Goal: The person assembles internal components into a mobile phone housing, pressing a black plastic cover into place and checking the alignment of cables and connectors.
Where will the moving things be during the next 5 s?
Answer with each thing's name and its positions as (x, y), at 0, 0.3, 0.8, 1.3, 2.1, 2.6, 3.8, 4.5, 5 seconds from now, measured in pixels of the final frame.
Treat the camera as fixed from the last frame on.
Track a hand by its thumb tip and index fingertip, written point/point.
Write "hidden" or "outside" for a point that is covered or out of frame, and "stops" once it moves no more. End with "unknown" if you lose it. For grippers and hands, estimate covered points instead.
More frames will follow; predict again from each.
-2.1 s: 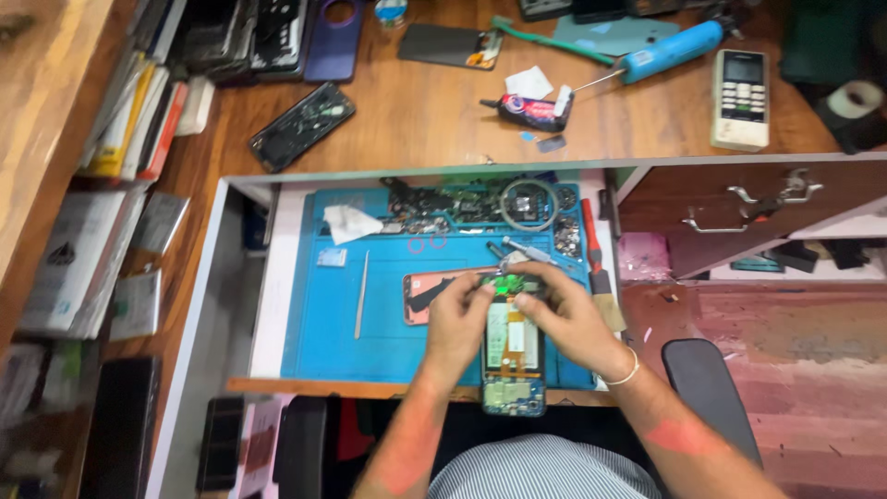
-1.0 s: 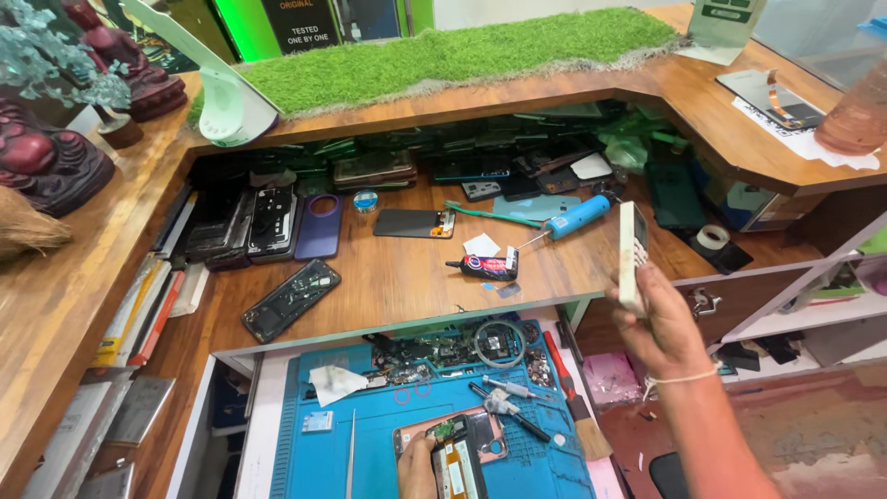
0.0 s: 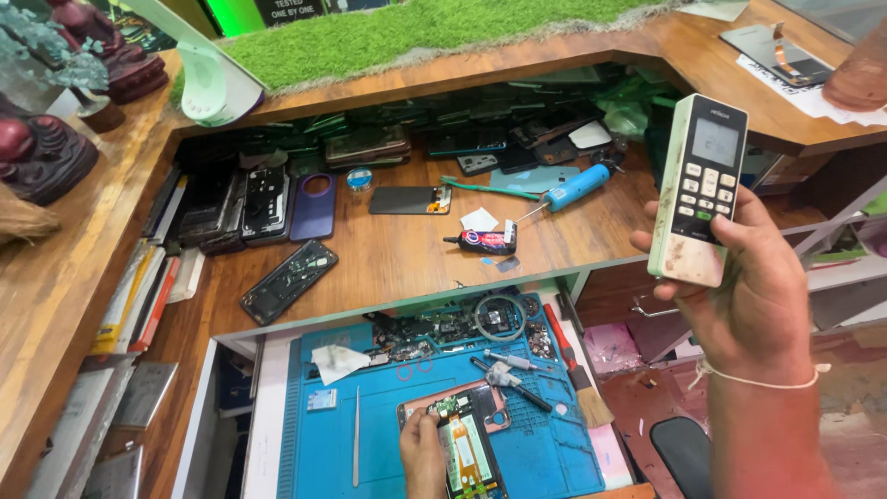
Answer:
opened phone with exposed battery: (467, 450) (468, 459) (480, 451) (460, 382) (464, 398) (458, 422) (294, 464) (291, 456) (293, 470)
white remote control: (699, 191) (669, 190) (634, 219) (610, 216) stops
silver tweezers: (356, 435) (356, 435) (356, 435) (356, 435) (356, 435) (356, 435) (356, 435) (356, 435) (323, 436)
left hand: (431, 415)/(442, 414) (429, 417)/(440, 417) (431, 419)/(437, 405) (429, 424)/(426, 395) (441, 422)/(431, 395) (438, 409)/(436, 389) (324, 478)/(260, 464) (321, 459)/(287, 447) (323, 460)/(315, 451)
right hand: (723, 217)/(700, 176) (675, 217)/(674, 183) (619, 230)/(650, 204) (549, 339)/(531, 325) (483, 386)/(485, 339) (476, 409)/(471, 361) (461, 421)/(446, 407) (465, 415)/(451, 399) (466, 410)/(452, 395)

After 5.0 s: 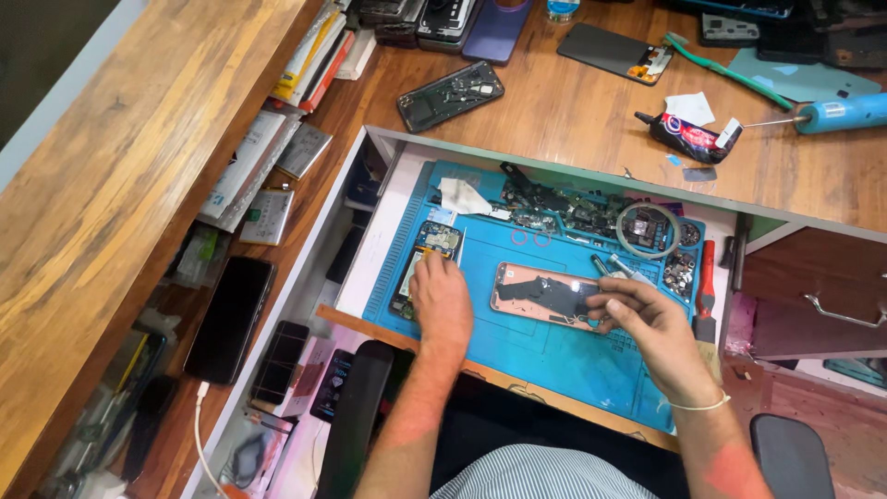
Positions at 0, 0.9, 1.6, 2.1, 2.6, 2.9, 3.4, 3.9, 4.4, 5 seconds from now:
opened phone with exposed battery: (425, 270) hidden (437, 259) (443, 272) (474, 306) (514, 322) (542, 340) (546, 340) (547, 342) (547, 349)
silver tweezers: (459, 256) (565, 95) (560, 107) stops
black plastic motherboard cover: (557, 295) (557, 295) (557, 295) (557, 295) (567, 294) (590, 294) (594, 289) (560, 296) (560, 302) (558, 308)
left hand: (452, 276)/(447, 265) (540, 103)/(539, 92) (463, 272)/(416, 247) (461, 261)/(425, 248) (478, 283)/(487, 268) (505, 281)/(536, 285) (522, 288)/(567, 295) (524, 286)/(571, 297) (534, 298)/(563, 289) (539, 299)/(562, 299)
right hand: (610, 304)/(599, 284) (670, 279)/(664, 261) (672, 275)/(666, 267) (636, 295)/(633, 283) (567, 307)/(579, 281) (599, 286)/(601, 273) (608, 305)/(608, 275) (574, 317)/(574, 287) (569, 328)/(564, 298) (563, 335)/(561, 301)

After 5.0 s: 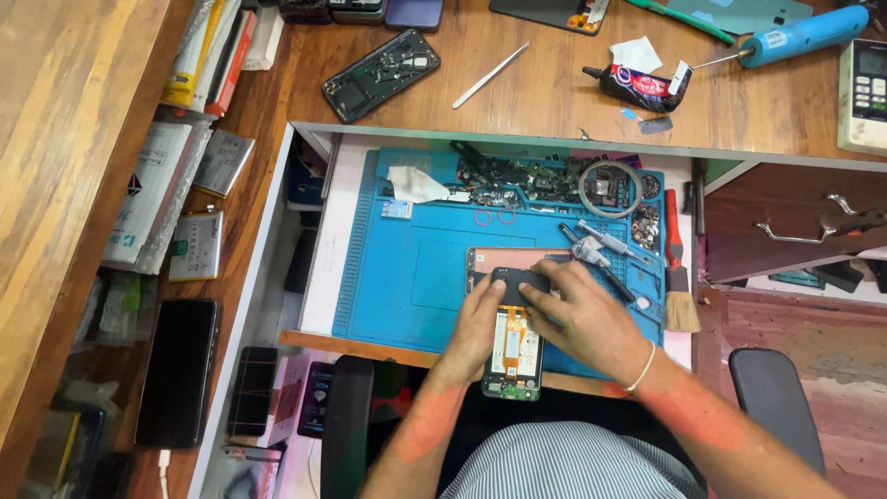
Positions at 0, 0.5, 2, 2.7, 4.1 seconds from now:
opened phone with exposed battery: (516, 334) (514, 334) (512, 338) (511, 337) (526, 361)
black plastic motherboard cover: (520, 286) (518, 287) (516, 291) (515, 292) (531, 300)
left hand: (500, 283)/(522, 278) (495, 280)/(523, 279) (521, 301)/(522, 286) (518, 298)/(522, 285) (531, 306)/(522, 273)
right hand: (530, 319)/(523, 285) (547, 284)/(536, 274) (547, 287)/(531, 277) (547, 285)/(533, 281) (577, 329)/(567, 298)

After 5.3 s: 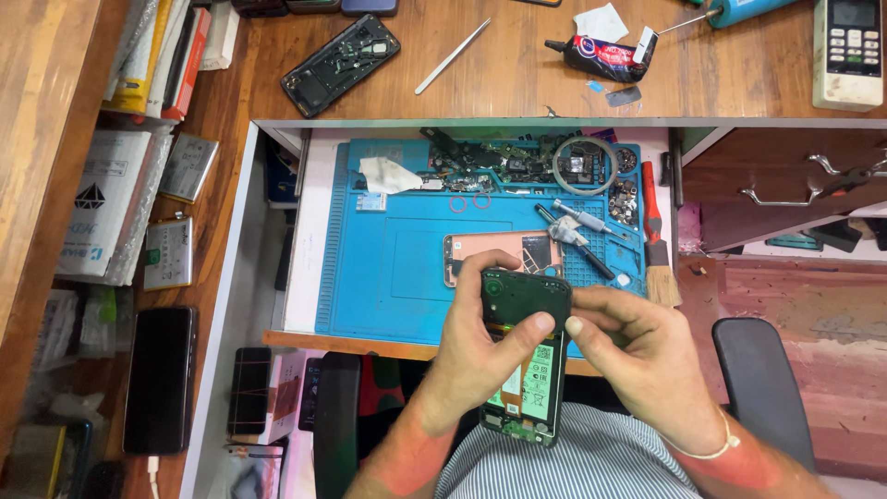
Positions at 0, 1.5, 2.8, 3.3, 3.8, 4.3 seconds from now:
opened phone with exposed battery: (524, 356) (528, 352) (478, 352) (501, 381) (523, 404) (526, 406)
black plastic motherboard cover: (527, 299) (537, 304) (482, 299) (530, 340) (533, 353) (529, 351)
small silver screwdriver: (586, 220) (586, 220) hidden (569, 246) (540, 232) (474, 276)
left hand: (545, 321)/(516, 265) (564, 327)/(518, 274) (471, 303)/(496, 292) (523, 348)/(543, 342) (529, 357)/(555, 357) (521, 350)/(552, 357)
right hand: (576, 328)/(566, 298) (571, 300)/(562, 290) (583, 241)/(576, 224) (583, 250)/(592, 241) (533, 245)/(571, 182) (481, 286)/(487, 262)

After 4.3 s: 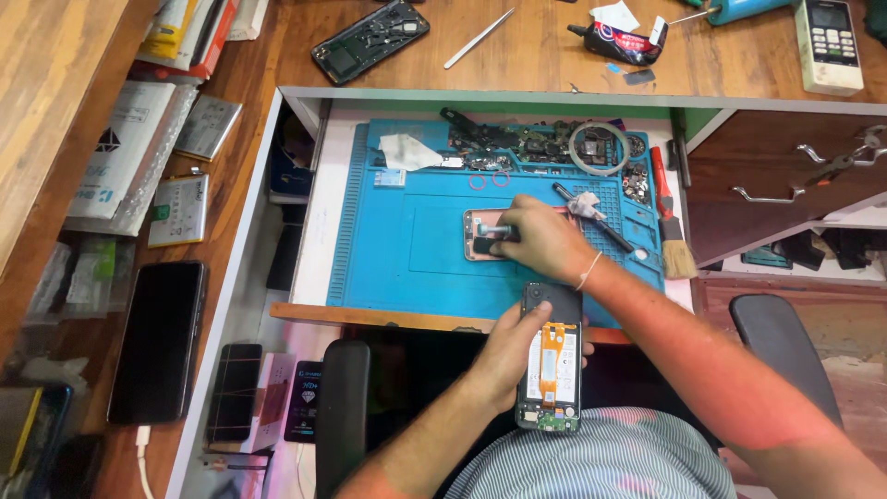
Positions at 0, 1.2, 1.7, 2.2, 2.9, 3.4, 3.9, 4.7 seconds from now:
opened phone with exposed battery: (550, 358) (474, 298) (496, 322) (512, 323) (512, 322) (512, 317) stops
black plastic motherboard cover: (552, 304) (466, 246) (520, 277) (543, 286) (545, 285) (544, 277) stops
small silver screwdriver: (498, 231) (513, 186) (550, 188) (550, 196) (557, 201) (578, 212) (564, 210) (565, 209)
small black speaker module: (489, 247) (505, 202) (513, 197) stops
left hand: (545, 300)/(573, 309) (456, 247)/(474, 243) (519, 279)/(508, 260) (542, 292)/(532, 272) (535, 290)/(520, 266) (535, 284)/(520, 264) (530, 278)/(519, 266) (531, 277)/(522, 264)
right hand: (498, 253)/(503, 231) (517, 205)/(517, 189) (541, 208)/(570, 158) (537, 213)/(568, 168) (543, 221)/(579, 172) (561, 223)/(598, 183) (547, 223)/(586, 182) (547, 222)/(586, 182)

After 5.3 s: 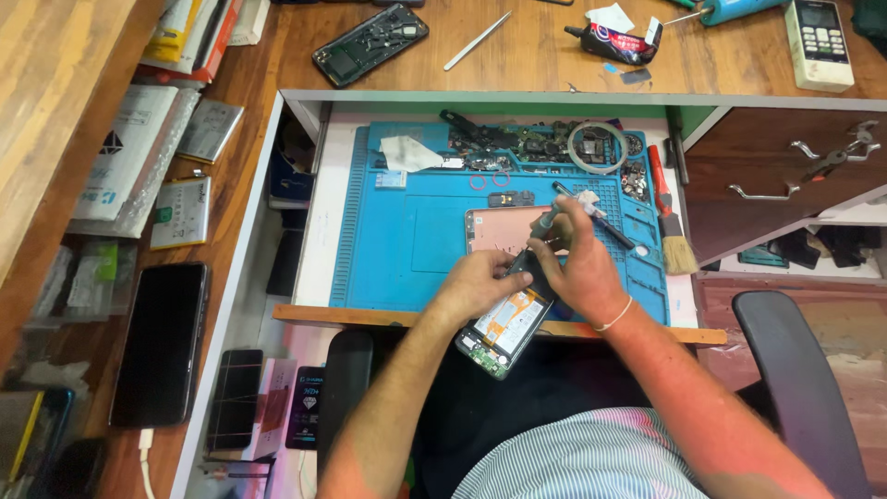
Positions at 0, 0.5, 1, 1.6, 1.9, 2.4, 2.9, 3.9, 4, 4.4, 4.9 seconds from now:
right hand: (534, 243)/(565, 195) (533, 245)/(545, 206) (539, 236)/(553, 200) (537, 236)/(558, 198) (531, 243)/(554, 203) (527, 237)/(555, 197) (532, 241)/(541, 210) (528, 234)/(545, 199) (522, 242)/(545, 200) (524, 242)/(532, 209) (523, 243)/(546, 203)

